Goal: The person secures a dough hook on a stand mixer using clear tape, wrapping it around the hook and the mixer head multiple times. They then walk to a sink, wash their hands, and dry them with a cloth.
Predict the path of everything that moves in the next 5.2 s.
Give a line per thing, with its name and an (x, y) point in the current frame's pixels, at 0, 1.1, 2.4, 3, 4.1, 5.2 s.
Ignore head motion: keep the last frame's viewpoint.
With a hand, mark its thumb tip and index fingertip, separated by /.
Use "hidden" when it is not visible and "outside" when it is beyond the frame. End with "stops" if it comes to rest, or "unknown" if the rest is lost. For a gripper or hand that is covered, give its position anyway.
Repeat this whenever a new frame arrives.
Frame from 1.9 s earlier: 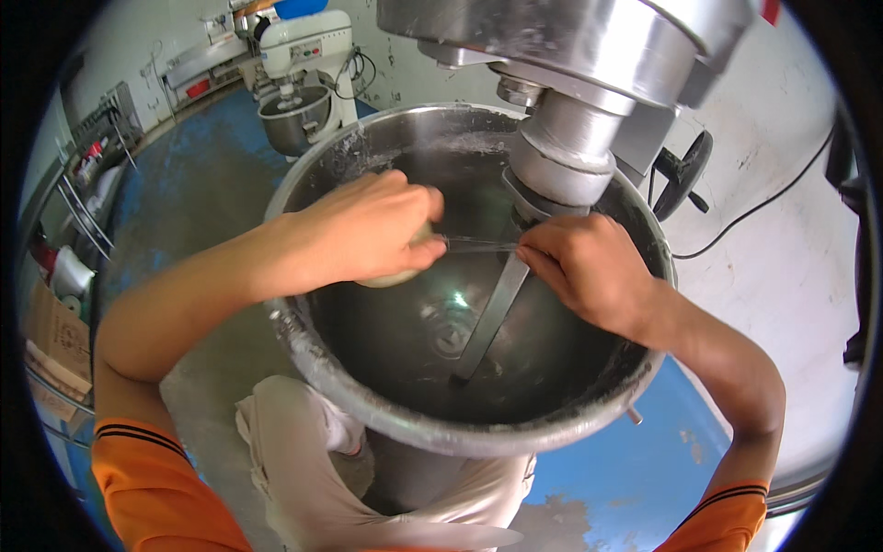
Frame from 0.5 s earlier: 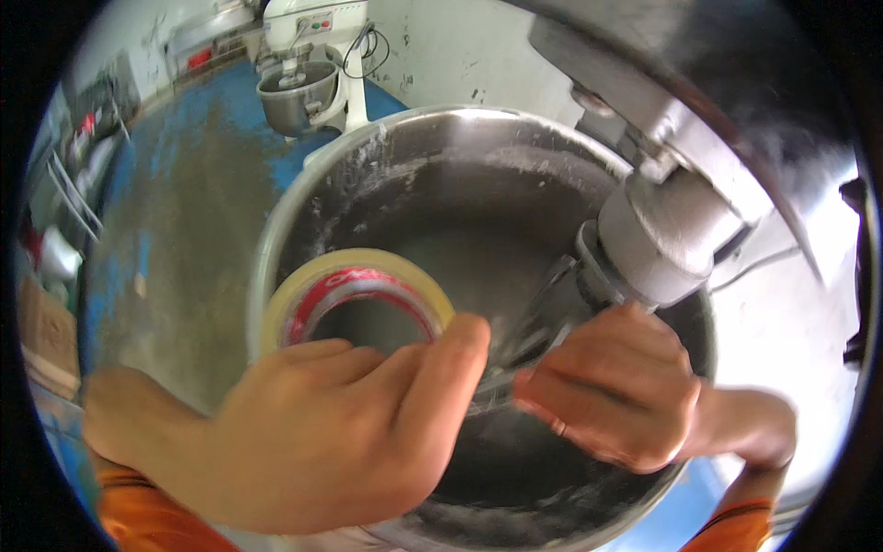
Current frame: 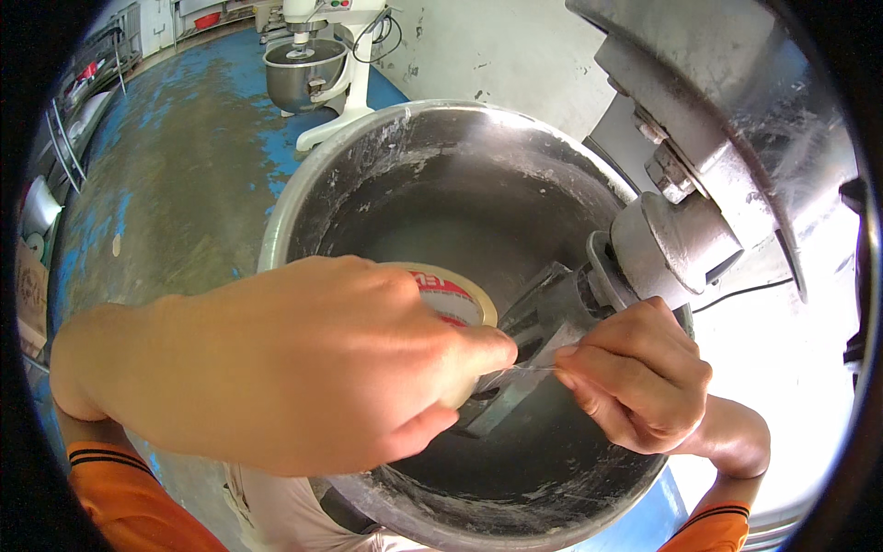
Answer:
roll of clear packing tape: (439, 320) (377, 317) (150, 230) (202, 235) (253, 239) (253, 226)
strip of clear tape: (524, 370) (577, 356) (494, 240) hidden hidden hidden
left hand: (428, 427)/(458, 372) (513, 376)/(484, 311) (151, 203)/(132, 143) (208, 205)/(188, 188) (247, 200)/(228, 183) (249, 197)/(229, 185)
right hand: (562, 377)/(569, 360) (596, 422)/(612, 406) (533, 228)/(537, 224) (524, 204)/(526, 198) (585, 179)/(586, 175) (643, 243)/(634, 202)

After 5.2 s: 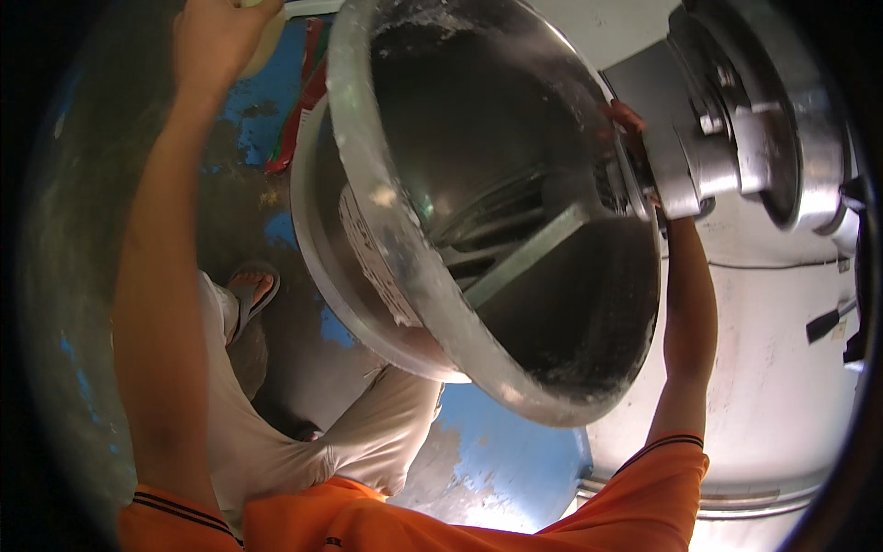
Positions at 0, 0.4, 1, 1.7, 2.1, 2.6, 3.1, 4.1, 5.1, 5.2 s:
roll of clear packing tape: (262, 39) (253, 33) (244, 75) (250, 13) outside outside outside (222, 9) (235, 57) (239, 56)
left hand: (274, 3)/outside outside (287, 3)/outside outside outside outside (250, 10)/outside (249, 20)/outside (265, 22)/(251, 2) (267, 24)/(252, 2)
right hand: (623, 175)/(623, 139) (639, 164)/(603, 130) (606, 132)/(596, 125) (629, 191)/(633, 174) (608, 198)/(608, 179) (608, 199)/(607, 192) (610, 223)/(609, 172) (606, 239)/(598, 192) (566, 197)/(583, 170) (567, 195)/(586, 175)

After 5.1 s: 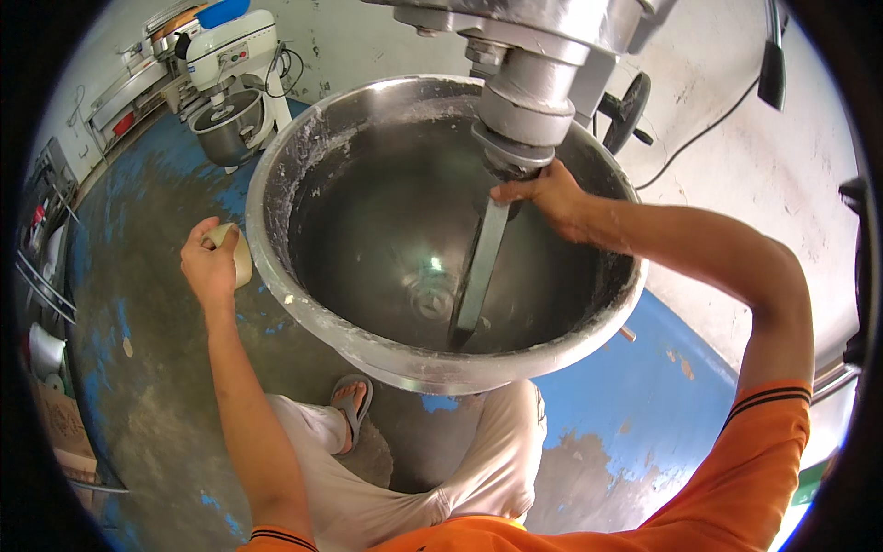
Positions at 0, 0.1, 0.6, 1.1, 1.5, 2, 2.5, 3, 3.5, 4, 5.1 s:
roll of clear packing tape: (230, 257) (232, 254) (234, 252) (230, 245) (205, 263) (229, 444) (424, 470) (474, 442) (450, 471) (432, 465) (433, 444)
left hand: (232, 228)/(215, 220) (234, 228)/(215, 219) (235, 227)/(218, 218) (233, 225)/(218, 213) (195, 232)/(194, 226) (210, 446)/(201, 428) (430, 481)/(433, 473) (457, 429)/(455, 421) (454, 466)/(454, 453) (432, 458)/(443, 444) (440, 450)/(429, 446)
right hand: (492, 197)/(503, 161) (489, 195)/(505, 164) (488, 178)/(507, 161) (544, 201)/(537, 172) (600, 462)/(577, 445) (430, 485)/(411, 463) (433, 513)/(423, 491) (473, 470)/(487, 455) (460, 485)/(465, 474) (436, 474)/(448, 471) (448, 456)/(467, 433)

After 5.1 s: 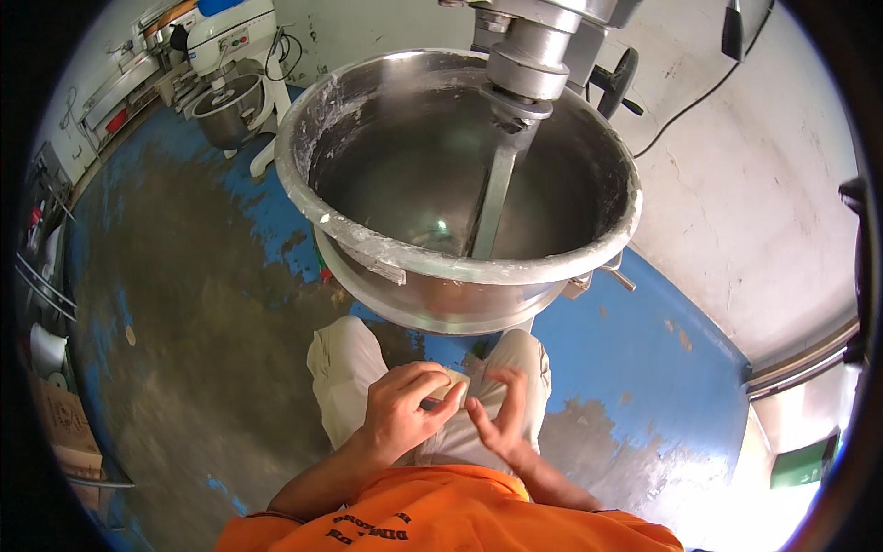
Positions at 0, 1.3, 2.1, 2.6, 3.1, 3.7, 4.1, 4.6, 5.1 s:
roll of clear packing tape: (450, 388) (495, 411) (511, 407) (502, 410) (505, 411) (488, 426) (451, 401) (414, 402) (432, 397)
strip of clear tape: hidden (434, 382) (446, 397) (444, 401) (443, 399) (421, 413) (421, 401) (422, 380) (423, 350)
left hand: (458, 389)/(448, 383) (387, 357)/(366, 337) (393, 380)/(396, 371) (384, 385)/(389, 378) (392, 402)/(403, 392) (386, 411)/(387, 406) (422, 421)/(422, 404) (420, 373)/(423, 362) (420, 335)/(424, 329)
right hand: (463, 403)/(481, 379) (523, 423)/(513, 418) (527, 414)/(518, 400) (518, 407)/(510, 401) (520, 404)/(510, 401) (504, 408)/(495, 414) (465, 404)/(455, 399) (420, 415)/(425, 397) (445, 417)/(445, 406)

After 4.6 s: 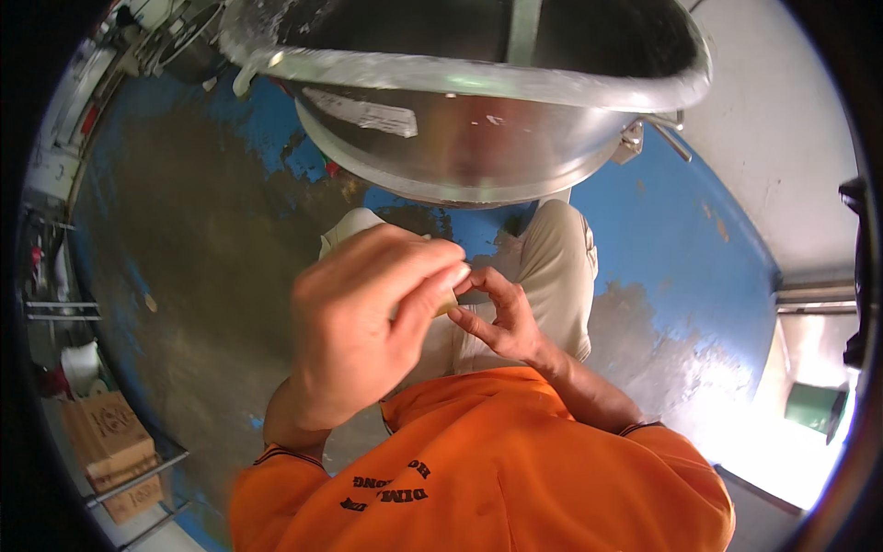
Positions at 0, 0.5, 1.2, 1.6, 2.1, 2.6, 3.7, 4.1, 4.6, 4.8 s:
roll of clear packing tape: (444, 299) (492, 292) (596, 300) (766, 344) (716, 372) (625, 262) (587, 329) stops
strip of clear tape: (452, 273) (449, 233) (437, 284) hidden hidden hidden hidden (599, 213) outside outside
left hand: (447, 267)/(451, 251) (441, 209)/(446, 198) (276, 235)/(280, 234) unknown
right hand: (454, 317)/(458, 292) (485, 320)/(484, 304) (550, 310)/(555, 275) (677, 443)/(706, 464) (665, 497)/(692, 511) (621, 266)/(620, 261) (679, 493)/(716, 472) (731, 239)/(734, 230) unknown

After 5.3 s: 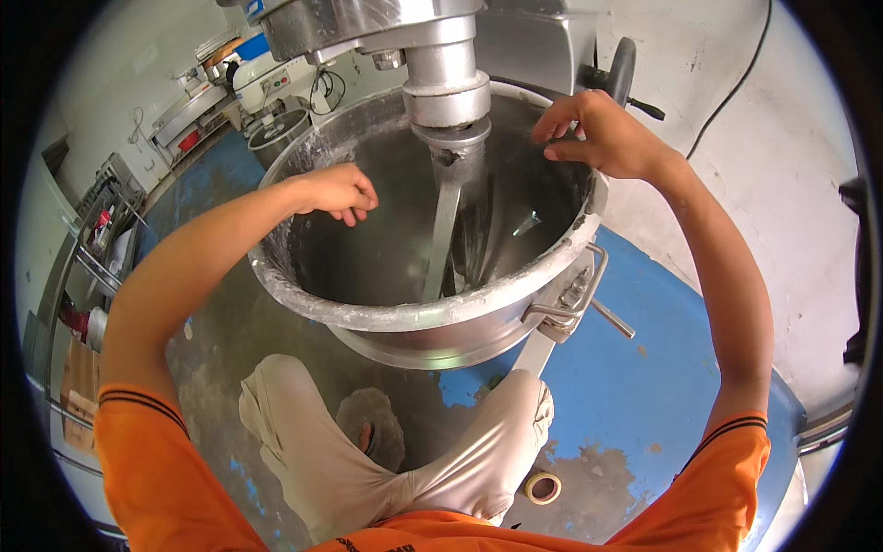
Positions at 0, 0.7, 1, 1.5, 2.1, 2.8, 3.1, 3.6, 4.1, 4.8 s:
strip of clear tape: (528, 207) (484, 216) (485, 224) (492, 238) (489, 243) (482, 222) (476, 211) (505, 221) (504, 225) (491, 212)
left hand: (371, 205)/(371, 206) (461, 208)/(483, 232) (475, 225)/(495, 252) (491, 223)/(510, 255) (473, 239)/(482, 248) (451, 213)/(461, 195) (450, 214)/(460, 195) (471, 227)/(477, 226) (464, 222)/(471, 218) (450, 201)/(458, 192)
right hand: (550, 149)/(540, 139) (530, 186)/(515, 175) (529, 199)/(509, 188) (522, 211)/(502, 200) (537, 229)/(507, 213) (532, 239)/(505, 218) (509, 182)/(520, 205) (539, 208)/(542, 217) (542, 227)/(544, 218) (533, 219)/(544, 220)

